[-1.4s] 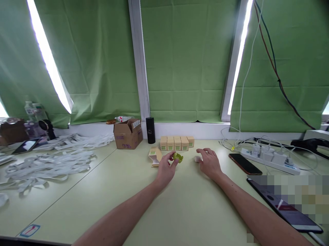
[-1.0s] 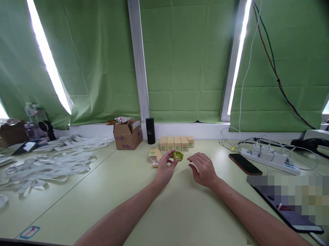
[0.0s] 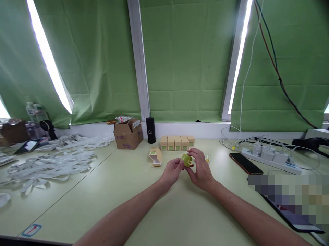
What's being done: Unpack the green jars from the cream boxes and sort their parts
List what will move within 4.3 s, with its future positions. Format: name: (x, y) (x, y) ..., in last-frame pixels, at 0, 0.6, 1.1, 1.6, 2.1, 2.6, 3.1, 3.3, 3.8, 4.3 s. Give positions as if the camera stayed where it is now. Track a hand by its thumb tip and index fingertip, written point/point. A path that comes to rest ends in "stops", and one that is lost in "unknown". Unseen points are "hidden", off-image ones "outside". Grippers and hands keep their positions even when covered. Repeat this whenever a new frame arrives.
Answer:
left hand: (185, 160)/(189, 164) (181, 162)/(181, 156) (181, 162)/(182, 160) (180, 162)/(181, 163) (181, 164)/(181, 165) (183, 163)/(182, 156) (183, 166)/(182, 156) (182, 167)/(183, 156) (183, 168)/(185, 159) (184, 169)/(186, 160)
right hand: (186, 165)/(187, 154) (186, 166)/(187, 156) (186, 166)/(185, 156) (186, 167)/(185, 158) (185, 168)/(184, 159) (185, 164)/(183, 154) (187, 165)/(185, 157) (188, 165)/(184, 159) (188, 165)/(182, 166) (189, 164)/(185, 167)

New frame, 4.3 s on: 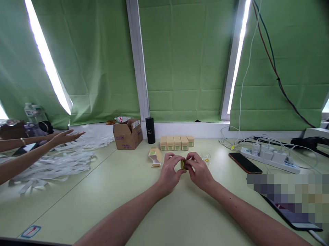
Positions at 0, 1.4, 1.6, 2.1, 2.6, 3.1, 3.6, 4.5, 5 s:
green jar lid: (184, 164) (184, 162) (183, 162) (178, 157) (172, 153) (171, 151) (173, 148) (175, 158) (174, 158)
small yellow ring handle: hidden hidden (184, 162) (193, 154) (185, 158) (184, 159) stops
left hand: (184, 169)/(186, 160) (182, 167)/(183, 158) (181, 167)/(182, 158) (176, 161)/(176, 151) (171, 152)/(170, 156) (169, 150)/(169, 156) (171, 152)/(173, 156) (173, 160)/(173, 165) (174, 167)/(175, 172)
right hand: (189, 163)/(184, 167) (189, 163)/(187, 167) (188, 163)/(186, 167) (196, 153)/(194, 154) (188, 156)/(186, 159) (186, 160)/(184, 161) (186, 180)/(184, 182) (186, 180)/(184, 183) (187, 177)/(185, 179)

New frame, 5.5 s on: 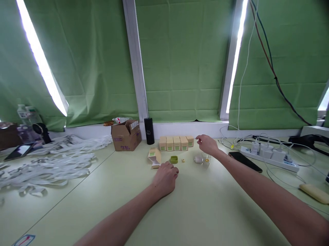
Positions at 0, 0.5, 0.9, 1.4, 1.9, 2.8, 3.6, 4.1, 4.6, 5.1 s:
cream box with green label: (190, 141) (190, 141) (191, 142) (194, 135) (184, 169) (186, 169) (183, 169) (184, 164) (182, 163) (183, 166)
left hand: (176, 175)/(178, 177) (175, 175)/(177, 179) (175, 175)/(176, 179) (175, 175)/(177, 180) (176, 175)/(178, 166) (176, 176)/(178, 161) (183, 178)/(178, 167) (180, 169)/(179, 161) (179, 168)/(179, 162) (177, 171)/(179, 161)
right hand: (200, 142)/(196, 140) (193, 144)/(190, 136) (193, 145)/(190, 139) (196, 137)/(196, 131) (188, 172)/(187, 160) (193, 171)/(192, 163) (193, 172)/(190, 163) (188, 170)/(188, 157) (185, 168)/(185, 153) (189, 165)/(189, 156)

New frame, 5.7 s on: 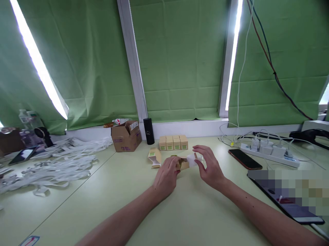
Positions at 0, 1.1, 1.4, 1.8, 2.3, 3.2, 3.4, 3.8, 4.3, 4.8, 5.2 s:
cream box with green label: (183, 163) (181, 163) (182, 165) (182, 165) (180, 162) (171, 152) (170, 154) (173, 154) (179, 158) (185, 156) (183, 156)
clear jar with green lid: hidden (182, 163) (185, 163) (187, 162) (189, 161) (190, 176) (188, 180) stops
left hand: (176, 170)/(182, 160) (177, 169)/(181, 154) (180, 170)/(184, 156) (179, 170)/(188, 159) (177, 168)/(184, 155) (170, 157)/(163, 145) (169, 155)/(165, 149) (166, 155)/(170, 154) (172, 157)/(177, 154) (175, 163)/(176, 152) (180, 166)/(179, 153)
right hand: (197, 159)/(193, 152) (192, 166)/(185, 166) (189, 163)/(188, 164) (189, 163)/(188, 167) (191, 158)/(193, 163) (189, 168)/(192, 170) (189, 173)/(191, 174) (188, 173)/(187, 172) (184, 166)/(182, 162) (188, 159)/(185, 158) (187, 160)/(186, 158)

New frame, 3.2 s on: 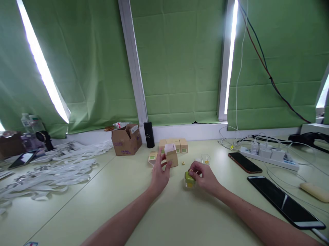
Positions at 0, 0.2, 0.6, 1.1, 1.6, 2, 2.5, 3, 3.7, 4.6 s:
cream box with green label: (171, 156) (170, 157) (173, 157) (179, 162) (185, 160) (183, 159) (183, 160) (184, 160) (185, 160) (186, 162)
left hand: (170, 161)/(163, 149) (169, 159)/(165, 153) (167, 158)/(170, 157) (173, 161)/(177, 158) (175, 167)/(176, 155) (180, 169)/(179, 157) (180, 169)/(179, 157) (178, 175)/(179, 158) (175, 168)/(179, 159) (175, 166)/(174, 156)
right hand: (189, 172)/(192, 174) (189, 176)/(191, 178) (188, 177)/(188, 175) (184, 169)/(182, 165) (188, 163)/(185, 162) (187, 163)/(186, 162) (185, 166)/(186, 162) (186, 165)/(185, 162) (188, 161)/(188, 162) (191, 160)/(187, 161)

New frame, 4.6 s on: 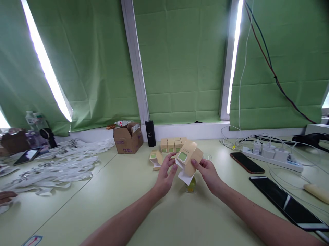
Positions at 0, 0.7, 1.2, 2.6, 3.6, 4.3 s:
cream box with green label: (188, 161) (186, 163) (182, 167) (145, 161) (148, 160) (148, 160)
clear jar with green lid: (191, 186) (191, 186) (191, 186) (191, 186) (191, 186) (188, 165)
left hand: (176, 164)/(176, 155) (180, 164)/(178, 165) (171, 164)/(174, 166) (143, 158)/(141, 157) (179, 170)/(181, 159) (187, 168)/(186, 161)
right hand: (193, 159)/(188, 160) (189, 163)/(186, 164) (195, 161)/(194, 158) (193, 164)/(192, 162) (197, 166)/(194, 163) (194, 162)/(191, 165)

